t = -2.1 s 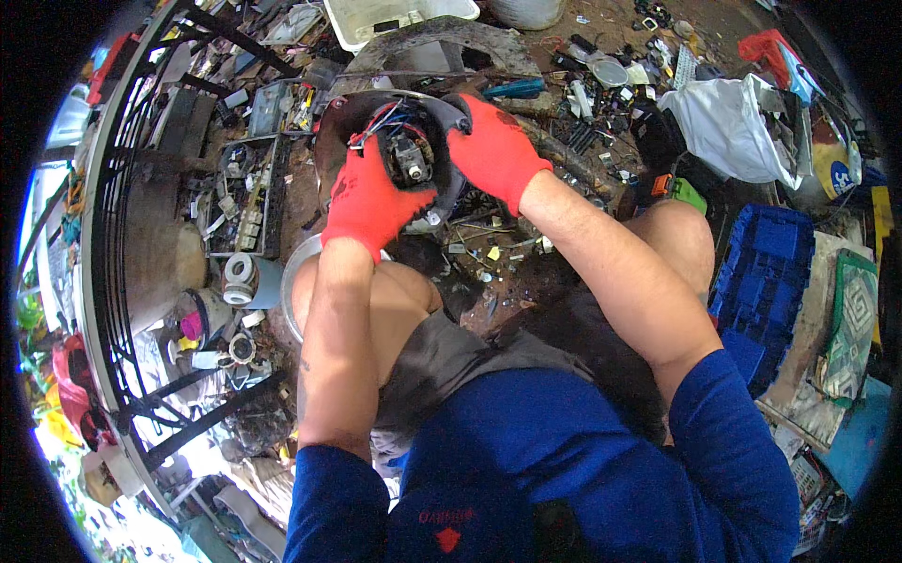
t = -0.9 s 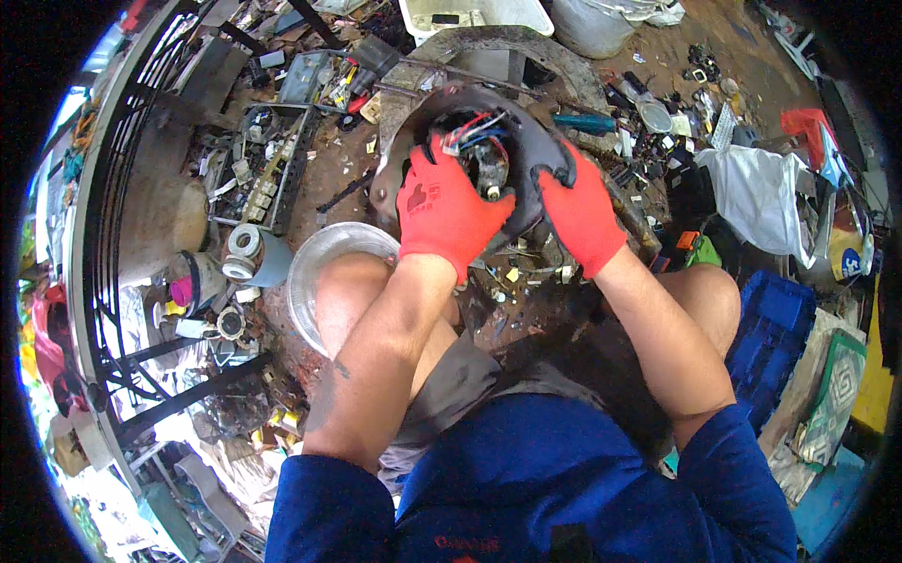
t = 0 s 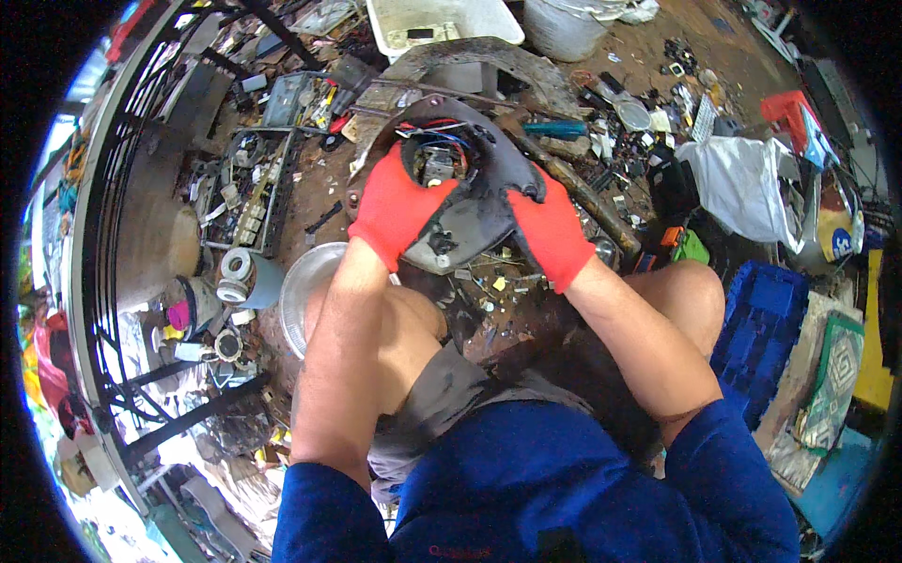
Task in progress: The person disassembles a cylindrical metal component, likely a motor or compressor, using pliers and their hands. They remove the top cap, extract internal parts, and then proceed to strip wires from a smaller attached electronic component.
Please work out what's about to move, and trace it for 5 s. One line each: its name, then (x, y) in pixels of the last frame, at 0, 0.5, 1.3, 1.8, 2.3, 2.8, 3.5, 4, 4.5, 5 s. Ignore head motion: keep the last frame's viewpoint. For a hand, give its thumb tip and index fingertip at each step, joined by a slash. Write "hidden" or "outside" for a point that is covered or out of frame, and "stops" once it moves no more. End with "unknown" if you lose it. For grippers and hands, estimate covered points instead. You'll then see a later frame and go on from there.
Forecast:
stainless steel blender base with motor: (444, 180) (441, 156) (454, 171) (458, 185) (464, 206) (516, 196) (508, 188) (487, 173) (501, 164) (515, 158)
left hand: (457, 180)/(437, 140) (461, 171)/(428, 131) (479, 195)/(440, 143) (390, 155)/(371, 116) (402, 154)/(395, 119) (495, 141)/(487, 103) (500, 127)/(493, 91) (492, 100)/(488, 78) (504, 93)/(505, 69) (538, 99)/(524, 72)
right hand: (509, 193)/(512, 168) (495, 199)/(487, 167) (529, 204)/(547, 153) (527, 183)/(530, 158) (516, 214)/(539, 151) (461, 223)/(480, 189) (503, 239)/(497, 168) (488, 216)/(477, 147) (498, 185)/(505, 121) (506, 207)/(498, 160)

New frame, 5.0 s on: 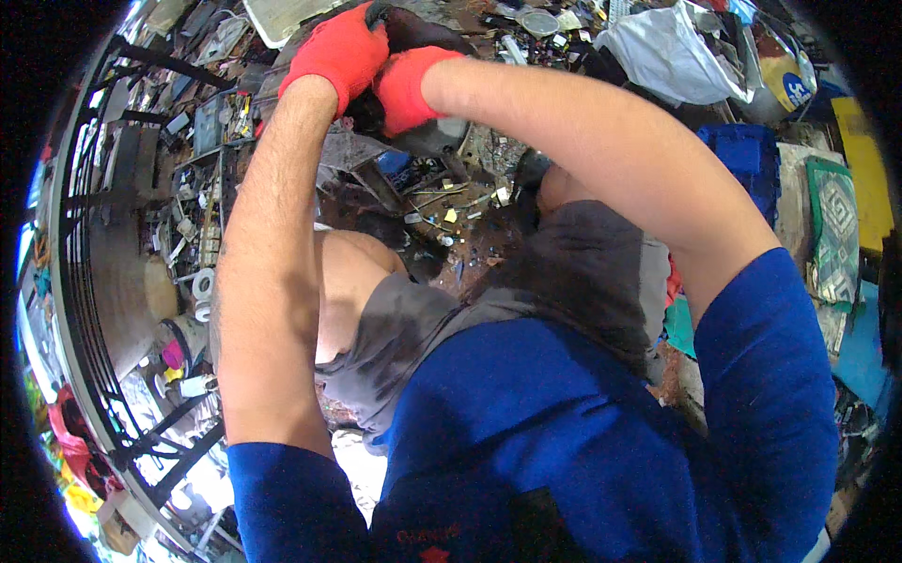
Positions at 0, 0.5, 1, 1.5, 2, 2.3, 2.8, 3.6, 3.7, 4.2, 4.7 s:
stainless steel blender base with motor: (388, 82) (385, 76) (408, 117) (417, 95) (353, 90) (390, 85) (421, 125) (367, 122) (384, 111) (390, 102) (348, 116)
small beige drive coupler: hidden hidden hidden (349, 95) (309, 99) hidden hidden hidden hidden hidden hidden
left hand: (383, 23)/(368, 9) (360, 23)/(358, 17) (334, 102)/(324, 104) (359, 162)/(249, 69) (371, 167)/(263, 69) (293, 110)/(307, 70) (324, 147)/(331, 114) (258, 156)/(279, 129) (283, 137)/(297, 116) (246, 122)/(275, 97) (340, 126)/(382, 99)
right hand: (396, 127)/(378, 92) (376, 107)/(353, 77) (431, 155)/(410, 98) (422, 122)/(391, 108) unknown

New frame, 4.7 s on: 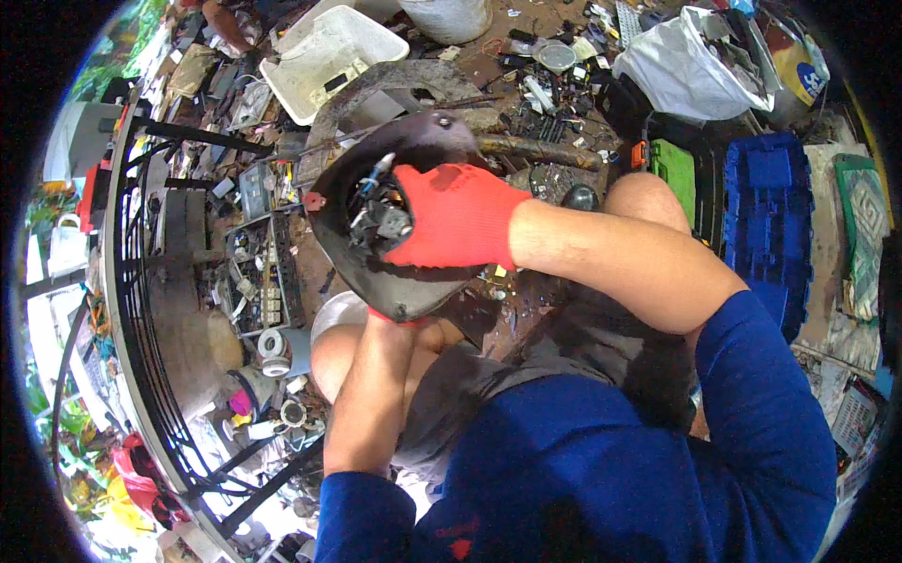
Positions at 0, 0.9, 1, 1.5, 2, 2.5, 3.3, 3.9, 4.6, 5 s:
stainless steel blender base with motor: (392, 214) (328, 186) (325, 188) (375, 168) (385, 144) (362, 161) (367, 159) (381, 182) (360, 158) (355, 143)
rusty claw hammer: (528, 149) (528, 149) (528, 149) (528, 149) (504, 133) (394, 235) (341, 234) (406, 234) (379, 184) (325, 191)
left hand: (387, 219)/(421, 192) (289, 229)/(303, 229) (286, 229)/(301, 230) (345, 218)/(349, 219) (352, 193)/(366, 199) (351, 217)/(352, 215) (337, 197)/(342, 203) (332, 208)/(342, 218) (320, 199)/(329, 211) (316, 178)/(323, 189)
right hand: (400, 255)/(418, 190) (491, 89)/(492, 69) (493, 95)/(493, 77) (518, 153)/(507, 119) (532, 126)/(543, 126) (479, 253)/(493, 191) (422, 211)/(455, 156) (465, 222)/(494, 173) (465, 209)/(490, 148) (413, 189)/(423, 129)

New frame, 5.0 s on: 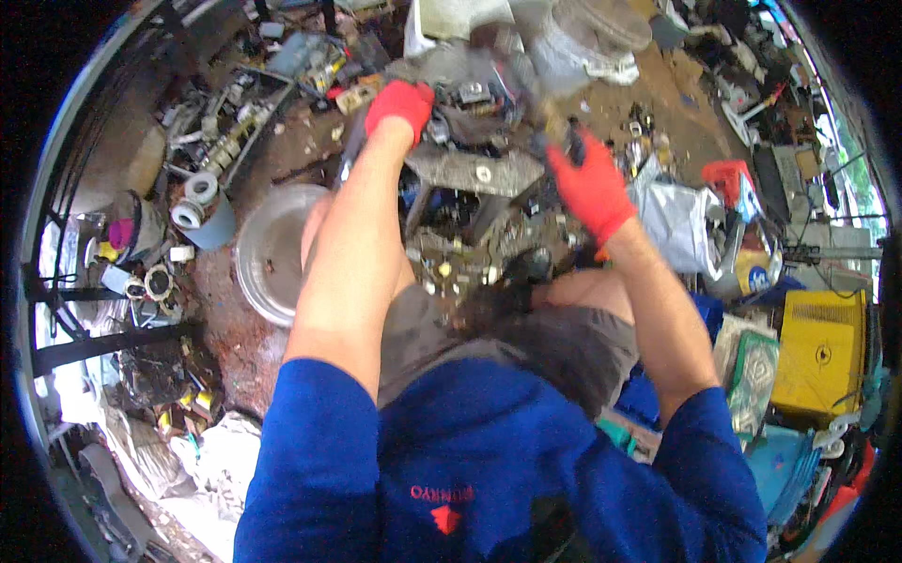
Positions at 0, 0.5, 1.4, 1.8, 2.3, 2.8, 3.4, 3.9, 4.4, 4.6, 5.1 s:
stainless steel blender base with motor: (465, 87) (474, 78) (482, 76) (469, 76) (467, 88) (465, 137) (444, 127) (451, 127) (455, 131) (440, 128) (449, 124)
rusty claw hammer: (533, 96) (574, 93) (530, 128) (649, 124) (696, 121) (539, 141) (533, 130) (551, 163) stops
left hand: (417, 80)/(401, 93) (420, 78)/(405, 93) (441, 82)/(421, 93) (431, 79)/(410, 94) (421, 92)/(400, 100) (431, 88)/(414, 65) (466, 159)/(431, 123) (471, 155)/(434, 123) (466, 168)/(445, 122) (458, 135)/(427, 122) (466, 143)/(437, 107)
right hand: (548, 148)/(568, 126) (572, 139)/(599, 123) (537, 170)/(557, 165) (596, 164)/(614, 141) (682, 127)/(670, 115) (550, 171)/(567, 170) (538, 152)/(557, 135) (491, 152)/(519, 124) (491, 160)/(514, 132) (480, 156)/(499, 131) (488, 151)/(498, 124)

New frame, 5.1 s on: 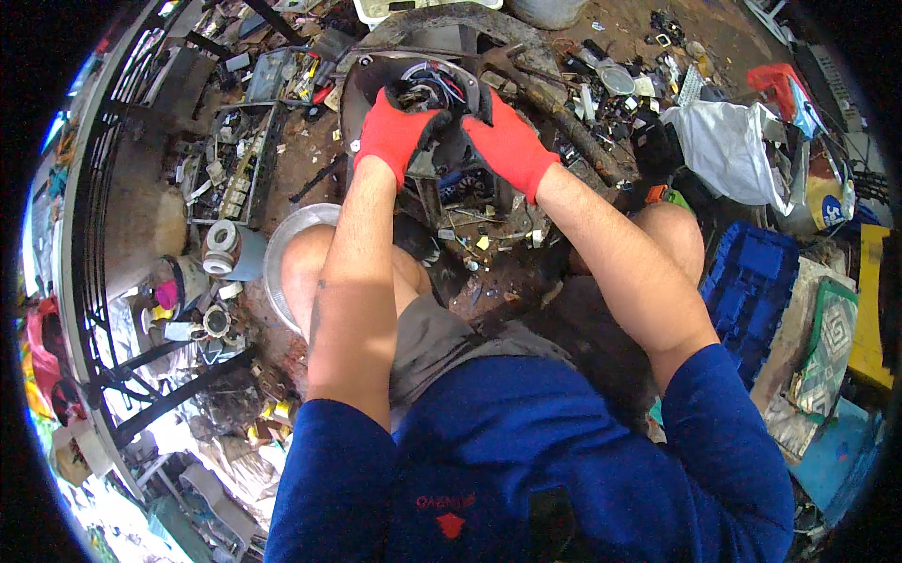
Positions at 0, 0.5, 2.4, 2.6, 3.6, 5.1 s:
stainless steel blender base with motor: (413, 106) (402, 98) (440, 151) (462, 145) hidden hidden
left hand: (441, 119)/(399, 89) (449, 133)/(429, 87) (462, 140)/(464, 100) unknown
right hand: (462, 124)/(470, 85) (427, 191)/(431, 128) (505, 183)/(499, 111) (512, 181)/(509, 108) (521, 170)/(502, 125) (500, 156)/(508, 136)

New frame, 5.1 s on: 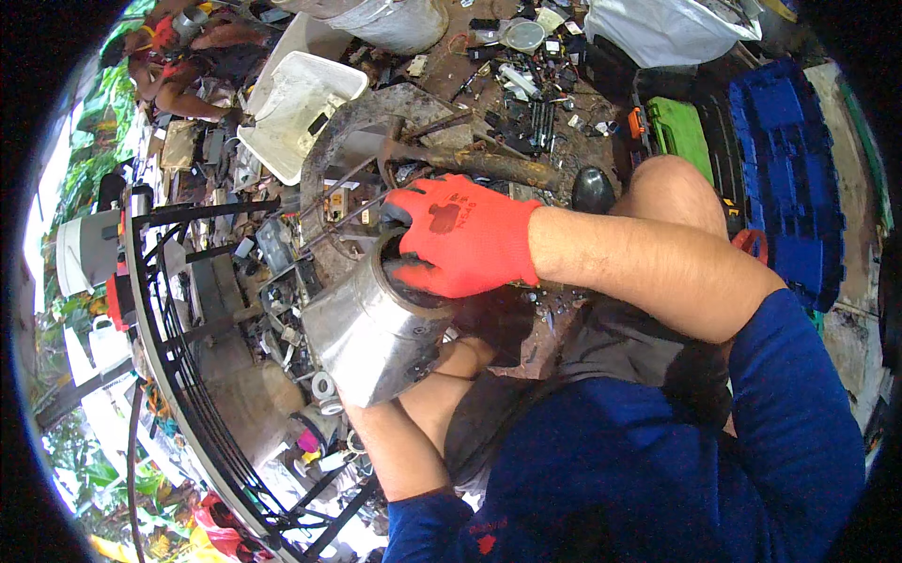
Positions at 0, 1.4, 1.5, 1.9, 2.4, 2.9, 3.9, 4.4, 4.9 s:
small beige drive coupler: hidden (400, 283) (399, 276) (397, 269) (392, 277) (389, 275) (385, 268) (387, 280) (417, 266)
right hand: (419, 283)/(419, 252) (410, 296)/(404, 265) (408, 285)/(407, 254) (406, 277)/(396, 248) (398, 275)/(402, 239) (407, 253)/(398, 236) (409, 280)/(383, 250) (389, 235)/(393, 212) (414, 248)/(387, 223)

